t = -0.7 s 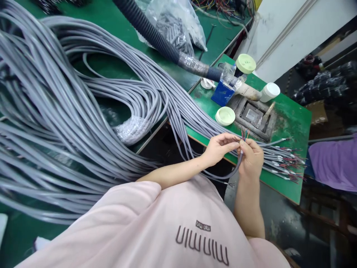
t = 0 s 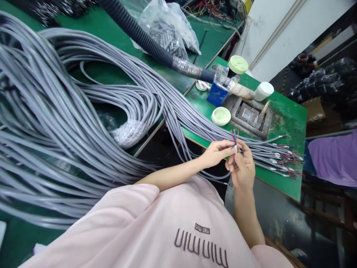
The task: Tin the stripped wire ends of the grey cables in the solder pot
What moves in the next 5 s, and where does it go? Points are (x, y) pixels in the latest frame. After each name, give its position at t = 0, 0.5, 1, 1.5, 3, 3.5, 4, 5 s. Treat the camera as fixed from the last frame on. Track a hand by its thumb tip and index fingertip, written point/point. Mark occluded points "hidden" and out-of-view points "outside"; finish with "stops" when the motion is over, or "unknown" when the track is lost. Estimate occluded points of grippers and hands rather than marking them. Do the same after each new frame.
grey cable with stripped wire ends: (234, 158) (234, 172) (226, 170) (226, 160) (239, 104) (264, 106) (278, 108) (257, 139)
left hand: (236, 150)/(240, 145) (241, 169)/(239, 169) (234, 165)/(234, 166) (228, 148)/(231, 149) (206, 123)/(207, 122) (206, 123)/(207, 122) (204, 124)/(205, 124) (216, 134)/(218, 133)
right hand: (236, 153)/(238, 142) (238, 153)/(239, 156) (247, 146)/(242, 150) (241, 154)/(238, 149) (236, 105)/(233, 104) (261, 106)/(259, 103) (274, 108)/(271, 106) (252, 145)/(254, 135)

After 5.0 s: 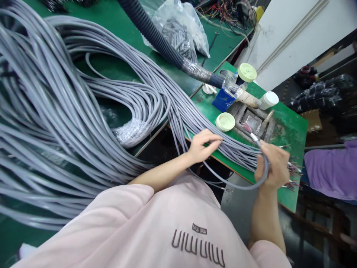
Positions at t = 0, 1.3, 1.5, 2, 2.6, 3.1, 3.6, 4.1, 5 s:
grey cable with stripped wire ends: (262, 150) (238, 179) (238, 180) (236, 182) (220, 184) stops
grey cable with stripped wire ends: (272, 151) (272, 151) (272, 151) (272, 151) (272, 151) (288, 160) (231, 173) (228, 171) (226, 169)
left hand: (221, 141)/(222, 140) (239, 171)/(237, 171) (238, 171)/(237, 171) (239, 170)/(232, 173) (235, 157)/(236, 152) (229, 166)/(229, 164) (241, 170)/(237, 167) (236, 163)/(229, 161) (232, 154)/(229, 150)
right hand: (257, 156)/(260, 147) (233, 179)/(232, 173) (232, 179)/(232, 174) (230, 181)/(229, 177) (234, 208)/(232, 211) (288, 171)/(279, 159) (237, 171)/(231, 166) (230, 173)/(225, 171) (226, 172)/(222, 168)

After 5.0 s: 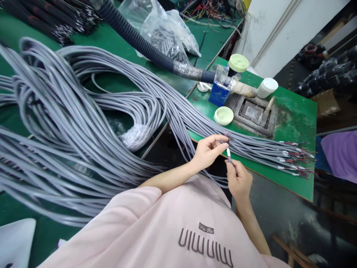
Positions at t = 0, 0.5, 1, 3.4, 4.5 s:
grey cable with stripped wire ends: (230, 162) (229, 162) (229, 161) (244, 130) (264, 132)
left hand: (230, 144)/(228, 141) (229, 143)/(227, 139) (227, 142)/(224, 142) (206, 140)/(212, 139) (212, 136)/(216, 135)
right hand: (228, 165)/(225, 161) (226, 164)/(223, 161) (228, 162)/(224, 162) (229, 112)/(228, 114) (263, 115)/(262, 116)

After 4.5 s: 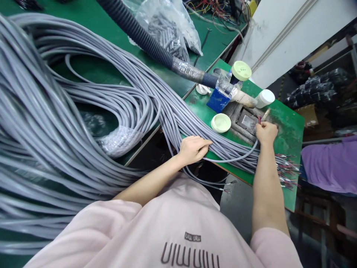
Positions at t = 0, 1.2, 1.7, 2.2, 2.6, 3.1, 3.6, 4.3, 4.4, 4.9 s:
grey cable with stripped wire ends: (257, 142) (247, 157) (232, 178) (233, 180) (227, 194) (220, 211) (219, 200) (219, 185) (219, 180) (219, 171)
left hand: (207, 145)/(212, 144) (216, 150)/(218, 145) (232, 158)/(233, 156) (235, 168)/(236, 162) (237, 189)/(235, 196) (231, 204)/(228, 210) (227, 200)/(226, 207) (227, 177)/(225, 178) (225, 172)/(225, 175) (224, 160)/(225, 165)
right hand: (259, 126)/(257, 126) (246, 142)/(244, 142) (234, 161)/(231, 159) (235, 169)/(239, 157) (244, 175)/(236, 168) (260, 166)/(257, 172) (243, 166)/(238, 169) (235, 167)/(232, 170) (236, 169)/(232, 170) (226, 177)/(223, 172)

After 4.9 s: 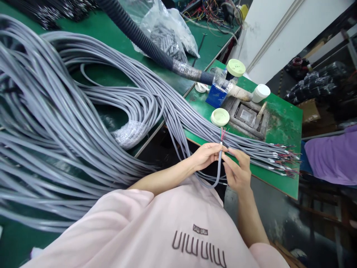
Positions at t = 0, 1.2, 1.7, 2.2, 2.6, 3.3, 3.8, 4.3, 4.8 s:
grey cable with stripped wire ends: (220, 157) (242, 100) (239, 100) (256, 102) (268, 103) (275, 122) (234, 170) (224, 174) (227, 176)
left hand: (223, 146)/(225, 152) (220, 154)/(214, 156) (220, 154)/(214, 156) (219, 156)/(215, 156) (219, 154)/(215, 154) (220, 166)/(221, 173) (235, 157)/(235, 158) (234, 156)/(223, 163) (234, 161)/(229, 159)
right hand: (227, 163)/(223, 156) (235, 99)/(233, 104) (232, 99)/(229, 105) unknown

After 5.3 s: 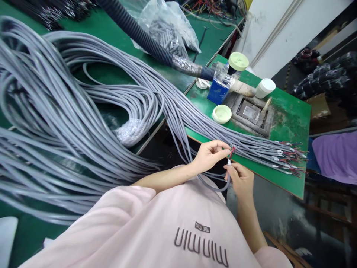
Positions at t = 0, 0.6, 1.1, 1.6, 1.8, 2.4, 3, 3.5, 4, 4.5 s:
grey cable with stripped wire ends: (229, 173) (229, 171) (234, 170) (234, 166) (233, 167) (232, 167) (233, 165) (235, 159) (271, 142) (269, 133)
left hand: (232, 151)/(230, 150) (232, 149)/(228, 150) (233, 153)/(228, 154) (234, 149)/(229, 151) (233, 149)/(229, 149) (233, 149)/(228, 150) (234, 149)/(229, 151) (234, 144)/(229, 146) (217, 131)/(219, 128) (217, 135)/(220, 135)
right hand: (227, 166)/(224, 171) (229, 163)/(226, 168) (230, 159)/(227, 154) (234, 151)/(233, 150) (232, 152)/(232, 152) (231, 154)/(233, 152) (235, 149)/(234, 151) (233, 143)/(233, 145) (260, 118)/(261, 122) (254, 113)/(256, 113)

